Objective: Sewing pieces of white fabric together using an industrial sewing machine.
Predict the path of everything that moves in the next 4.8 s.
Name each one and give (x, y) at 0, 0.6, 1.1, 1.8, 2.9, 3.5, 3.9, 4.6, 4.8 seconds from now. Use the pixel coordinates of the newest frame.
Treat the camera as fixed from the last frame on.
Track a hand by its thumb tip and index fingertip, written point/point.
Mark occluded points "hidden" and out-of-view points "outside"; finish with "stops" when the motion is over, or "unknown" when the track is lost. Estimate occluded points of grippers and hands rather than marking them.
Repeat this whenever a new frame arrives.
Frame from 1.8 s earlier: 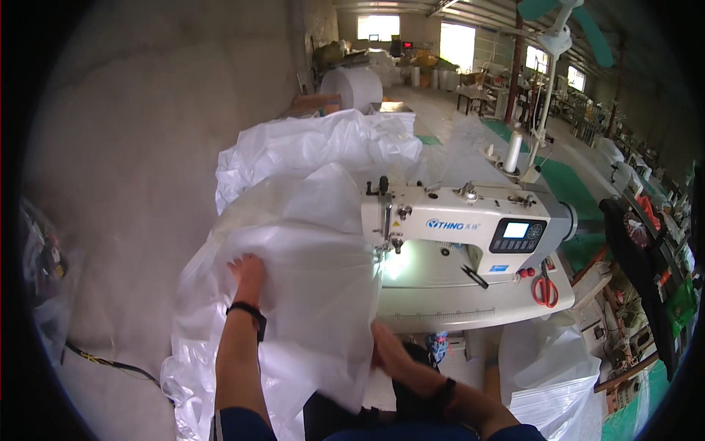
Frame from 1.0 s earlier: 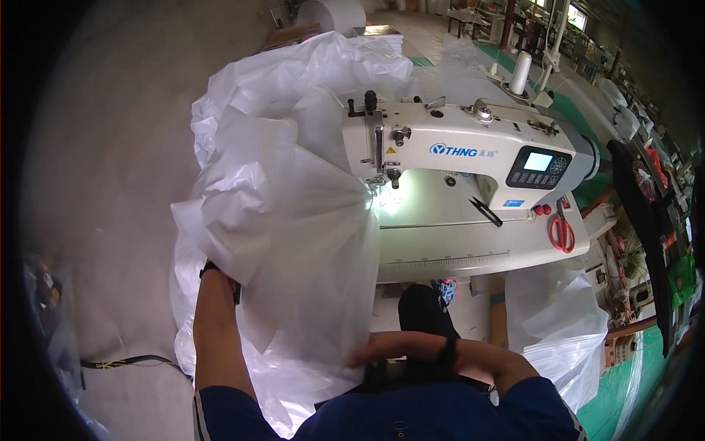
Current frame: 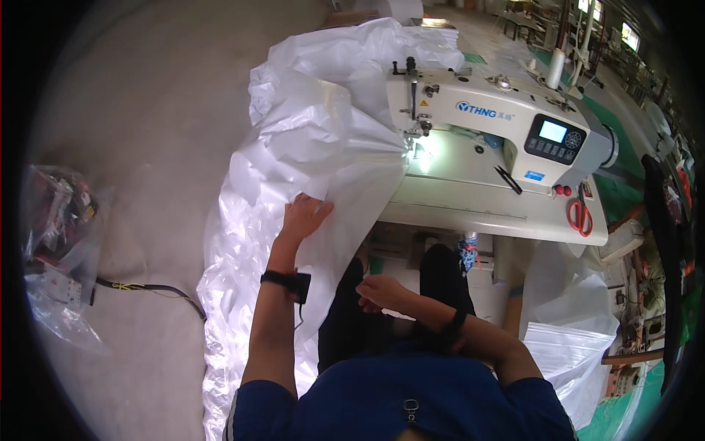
white translucent fabric sheet: (314, 198) (324, 213) (325, 192) (331, 212) (337, 204) (332, 202) (323, 204) (322, 198) (321, 199)
left hand: (331, 209)/(322, 204) (329, 191)/(320, 184) (322, 182)/(317, 181) (342, 214)/(334, 210) (342, 237)/(341, 216) (412, 272)/(401, 273) (382, 289)/(375, 287) (396, 310)/(386, 314) (392, 308)/(382, 311)
right hand: (355, 287)/(359, 296) (365, 297)/(361, 300) (355, 287)/(358, 275) (404, 268)/(403, 258) (408, 275)/(408, 271) (392, 311)/(386, 308) (369, 310)/(362, 309) (405, 172)/(409, 168) (403, 179)/(406, 176)

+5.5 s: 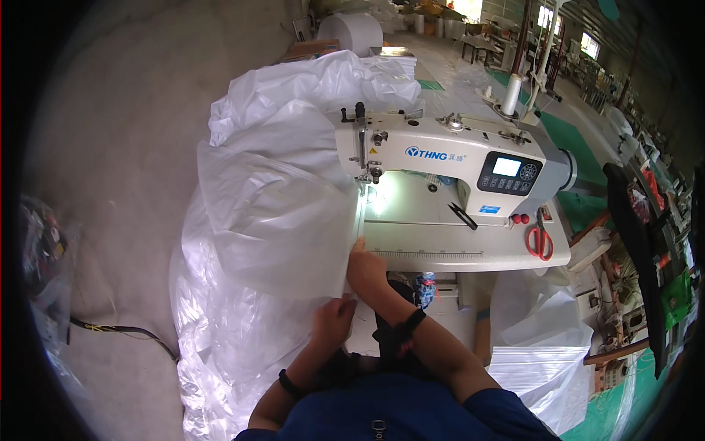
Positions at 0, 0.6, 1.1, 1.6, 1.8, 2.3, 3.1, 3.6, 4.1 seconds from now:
white translucent fabric sheet: (281, 226) (278, 233) (284, 226) (285, 225) (284, 224) (280, 219) (256, 250) (266, 246) (272, 244)
left hand: (353, 303)/(350, 302) (288, 247)/(296, 220) (276, 215)/(283, 196) (277, 207)/(283, 189) (277, 206)/(281, 189) (271, 204)/(276, 187) (384, 359)/(376, 353) (233, 313)/(210, 307) (285, 239)/(277, 219)
right hand: (356, 261)/(367, 237) (354, 264)/(363, 239) (358, 233)/(365, 216) (365, 218)/(367, 205) (363, 217)/(366, 206) (361, 216)/(365, 203) (330, 288)/(334, 279) (331, 299)/(329, 312) (314, 308)/(312, 312)

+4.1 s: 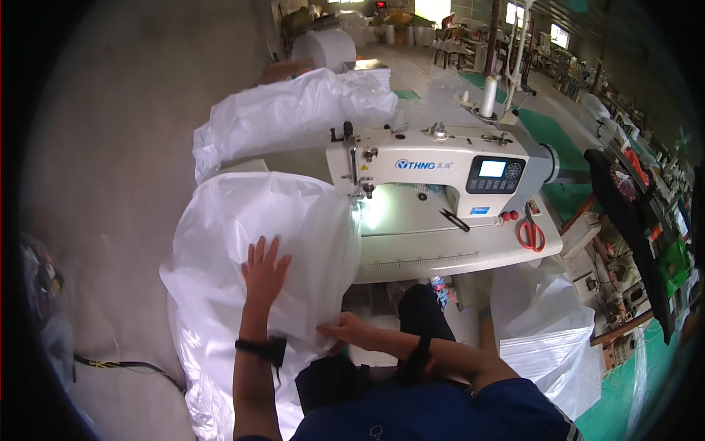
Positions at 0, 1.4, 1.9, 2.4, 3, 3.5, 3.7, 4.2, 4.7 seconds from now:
white translucent fabric sheet: (270, 270) (263, 258) (252, 247) (253, 272) (267, 286) (282, 282) (283, 277) (282, 267) (283, 274)
left hand: (282, 264)/(271, 245) (318, 311)/(305, 298) (269, 277)/(265, 259) (319, 319)/(306, 320) (356, 341)/(356, 332) (229, 242)/(233, 230) (248, 198)/(235, 202) (265, 171)/(252, 173) (268, 170)/(254, 174)
right hand: (319, 329)/(317, 333) (305, 320)/(293, 309) (272, 346)/(273, 349) (363, 325)/(356, 326) (359, 319)/(351, 323) (341, 268)/(344, 271) (330, 238)/(326, 241) (307, 240)/(306, 253) (356, 257)/(350, 265)

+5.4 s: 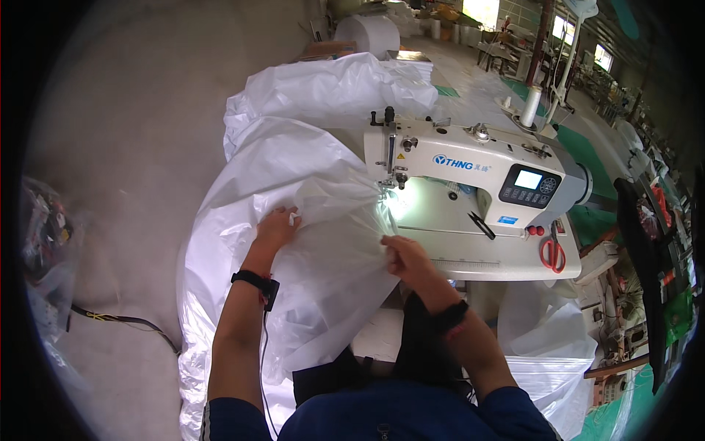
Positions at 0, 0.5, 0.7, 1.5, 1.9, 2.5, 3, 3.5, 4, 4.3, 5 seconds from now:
white translucent fabric sheet: (303, 243) (313, 240) (308, 239) (294, 247) (294, 242) (280, 227) (275, 236) (281, 236) (291, 243) (285, 250) (286, 244)
left hand: (298, 219)/(294, 210) (286, 171)/(286, 160) (307, 151)/(305, 144) (317, 303)/(318, 297) (311, 268)/(307, 256) (282, 243)/(281, 230) (285, 248)/(287, 236) (286, 247)/(287, 234) (301, 246)/(300, 239) (353, 267)/(351, 261) (336, 273)/(337, 260)
right hand: (387, 234)/(383, 241) (401, 208)/(410, 208) (385, 205)/(396, 203) (411, 256)/(416, 262) (344, 290)/(340, 282) (284, 303)/(274, 300) (304, 296)/(302, 298) (333, 318)/(327, 307) (360, 350)/(359, 342) (367, 254)/(367, 256) (383, 209)/(393, 210)

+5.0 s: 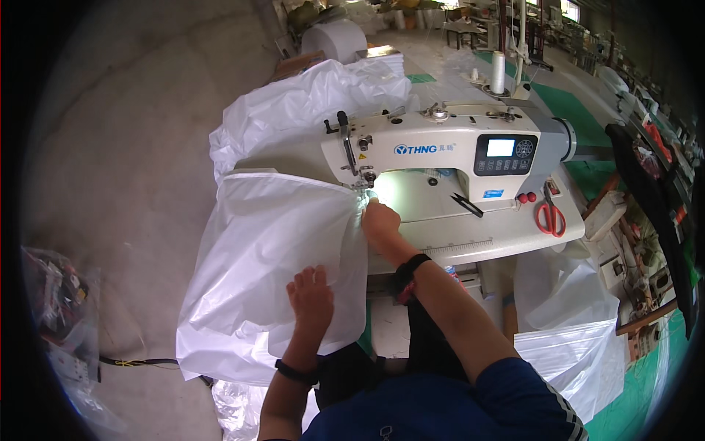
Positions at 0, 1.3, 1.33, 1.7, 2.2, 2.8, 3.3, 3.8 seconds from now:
white translucent fabric sheet: (275, 265) (284, 277) (281, 274) (286, 277) (287, 271) (287, 274) (289, 272) (283, 277)
left hand: (325, 282)/(323, 271) (365, 303)/(359, 300) (359, 303)/(354, 300) (344, 296)/(345, 293) (333, 285)/(344, 278) (366, 281)/(359, 271) (376, 289)/(371, 282) (379, 290)/(372, 283)
right hand: (363, 211)/(374, 210) (382, 218)/(379, 213) (382, 220)/(381, 216) (356, 300)/(368, 316) (382, 283)/(372, 290) (360, 306)/(353, 307) (367, 211)/(374, 204) (369, 216)/(372, 212)

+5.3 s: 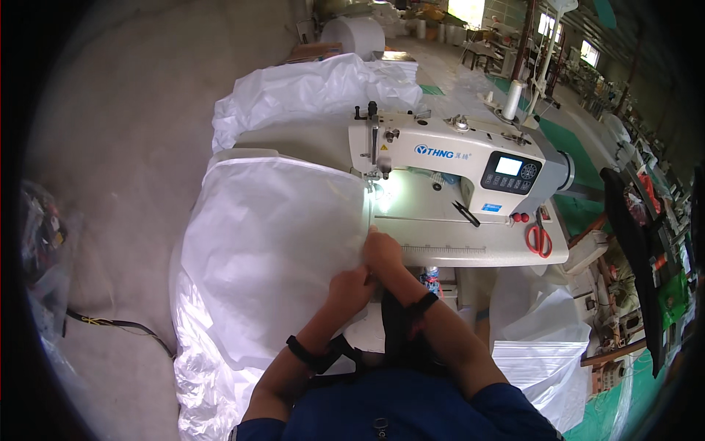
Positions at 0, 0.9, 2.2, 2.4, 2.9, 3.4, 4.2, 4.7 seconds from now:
white translucent fabric sheet: (275, 259) (273, 229) (281, 212) (275, 221) (288, 229) (291, 233) (288, 242) (282, 285)
left hand: (370, 277)/(367, 275) (295, 211)/(289, 198) (261, 224)/(268, 213) (254, 218)/(263, 205) (284, 233)/(291, 221) (258, 194)/(269, 199) (192, 217)/(171, 173) (258, 351)/(267, 341)
right hand: (371, 239)/(374, 235) (368, 209)/(371, 207) (301, 349)/(289, 326) (285, 361)/(276, 351) (319, 295)/(316, 295) (371, 298)/(374, 305) (316, 328)/(296, 323) (366, 389)/(349, 382)

